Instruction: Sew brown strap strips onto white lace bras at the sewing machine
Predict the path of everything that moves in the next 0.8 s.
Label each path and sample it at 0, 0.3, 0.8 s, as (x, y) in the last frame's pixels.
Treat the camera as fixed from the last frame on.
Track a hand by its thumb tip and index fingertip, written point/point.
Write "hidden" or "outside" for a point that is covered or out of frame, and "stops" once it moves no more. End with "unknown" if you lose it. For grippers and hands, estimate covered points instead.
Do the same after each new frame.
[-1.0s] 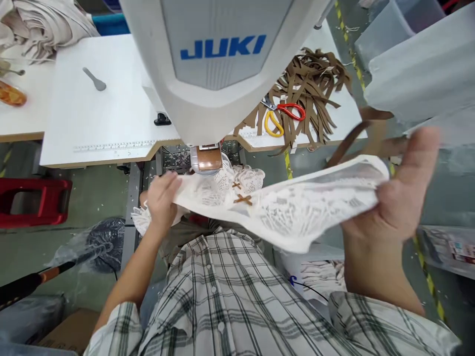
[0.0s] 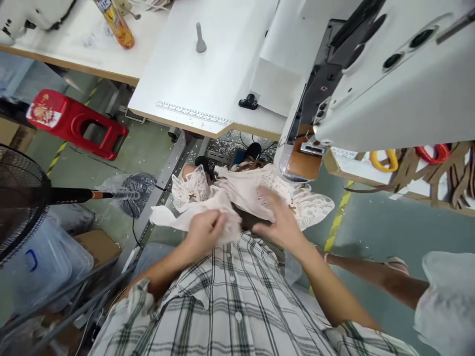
white lace bra: (204, 213) (307, 249) (357, 225)
left hand: (220, 213)/(212, 227) (293, 215)/(288, 217) (328, 205)/(308, 214)
right hand: (254, 224)/(257, 198) (300, 266)/(291, 265) (474, 64)/(474, 69)

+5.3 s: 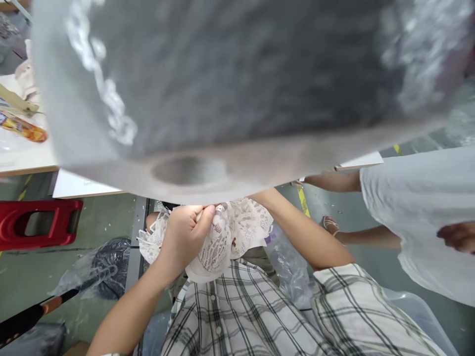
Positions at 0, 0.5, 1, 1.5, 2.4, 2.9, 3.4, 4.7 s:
white lace bra: (213, 242) (215, 238) (213, 238) (211, 236) (210, 235) (209, 233) (212, 230) (206, 230)
left hand: (211, 207)/(219, 205) (210, 209)/(216, 203) (203, 213)/(211, 206) (198, 211)/(205, 206) (203, 209)/(209, 200) (203, 207)/(209, 201) (202, 206)/(209, 200) (188, 205)/(193, 201)

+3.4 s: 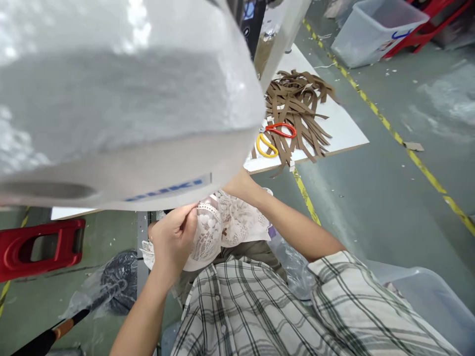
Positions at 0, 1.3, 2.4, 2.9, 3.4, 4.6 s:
white lace bra: (204, 233) (198, 234) (211, 302) (187, 277) (239, 261) (224, 294)
brown strap strip: hidden hidden (205, 249) (172, 246) hidden hidden
left hand: (192, 211)/(198, 204) (178, 211)/(184, 207) (196, 293)/(207, 300) (152, 249)/(148, 244) (232, 247)/(222, 259) (226, 257)/(215, 276)

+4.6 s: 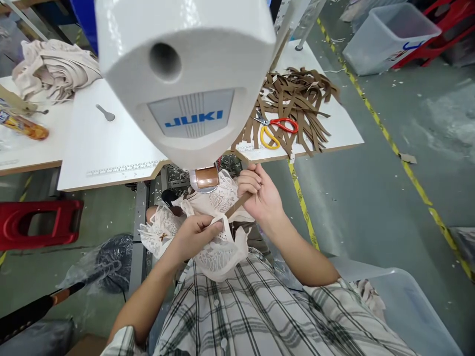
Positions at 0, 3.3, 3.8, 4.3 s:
white lace bra: (219, 252) (214, 206) stops
left hand: (223, 223)/(212, 240) (202, 184)/(208, 178) (198, 185)/(205, 180) (191, 186)/(198, 181)
right hand: (252, 164)/(252, 171) (203, 152)/(213, 154) (205, 150)/(209, 154) (205, 150)/(208, 152)

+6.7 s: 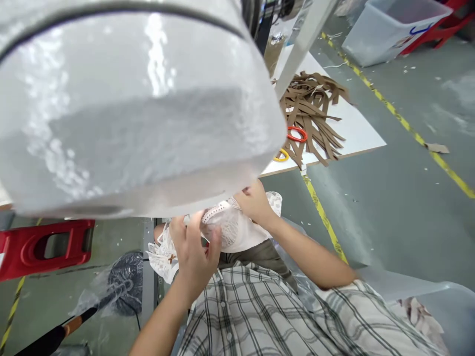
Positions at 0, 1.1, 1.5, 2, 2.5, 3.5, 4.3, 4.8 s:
white lace bra: (226, 227) (215, 230) (216, 230) (255, 251) (248, 260) (280, 264) (219, 231) (238, 216)
white lace bra: (163, 256) (163, 256) (163, 256) (163, 256) (163, 256) (163, 256) (167, 261) (231, 317)
brown strap strip: hidden hidden hidden (236, 217) (231, 263) hidden hidden hidden
left hand: (215, 227)/(206, 208) (194, 217)/(186, 208) (192, 220)/(184, 210) (227, 240)/(241, 232) (207, 298)/(208, 319) (201, 258)/(207, 251) (159, 276)/(158, 279) (218, 274)/(222, 272)

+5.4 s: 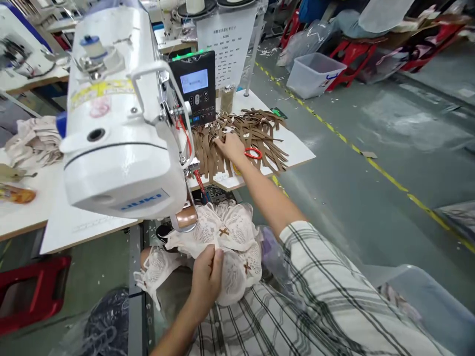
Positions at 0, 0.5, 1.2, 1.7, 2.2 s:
white lace bra: (236, 269) (223, 266) (200, 279) (199, 282) (169, 255)
brown strap strip: hidden (230, 140) (243, 147) (227, 244) (214, 212)
left hand: (218, 250)/(215, 268) (213, 249)/(219, 239) (201, 248)/(208, 239) (230, 260)/(234, 274) (205, 233)/(213, 227)
right hand: (217, 141)/(222, 142) (228, 128)/(226, 132) (250, 131)/(247, 148) (225, 191)/(223, 201) (207, 207)/(207, 209)

